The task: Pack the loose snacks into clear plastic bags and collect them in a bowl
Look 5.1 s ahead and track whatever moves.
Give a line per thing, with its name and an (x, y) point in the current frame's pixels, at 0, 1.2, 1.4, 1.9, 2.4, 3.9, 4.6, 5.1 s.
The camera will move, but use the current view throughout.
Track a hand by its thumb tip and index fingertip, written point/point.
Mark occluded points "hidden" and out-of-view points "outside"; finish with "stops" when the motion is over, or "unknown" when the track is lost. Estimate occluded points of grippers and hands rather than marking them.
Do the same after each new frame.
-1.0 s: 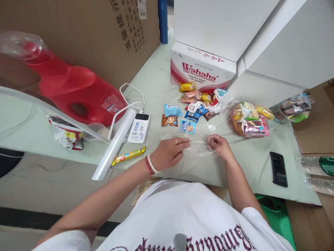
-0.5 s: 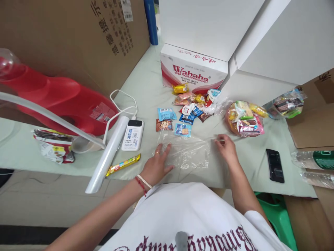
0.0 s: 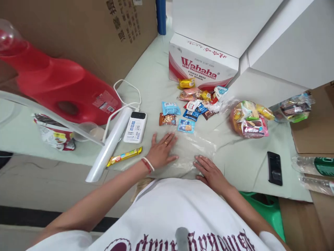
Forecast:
clear plastic wrap sheet: (192, 151) (181, 157) (181, 157) (185, 160) (188, 148) (184, 150) (194, 151) (195, 146)
light blue snack packet: (171, 108) (186, 149) (192, 146) (187, 150) (187, 150) (186, 151) (194, 151) (195, 146)
left hand: (177, 155)/(180, 138) (166, 163)/(168, 145) (163, 166)/(165, 147) (158, 179)/(164, 178) (166, 143)/(164, 147) unknown
right hand: (197, 176)/(192, 163) (193, 154)/(182, 145) (196, 153)/(188, 140) (204, 180)/(200, 169) (210, 149)/(207, 151) (191, 159)/(180, 154) (198, 154)/(194, 153) (199, 153)/(194, 148)

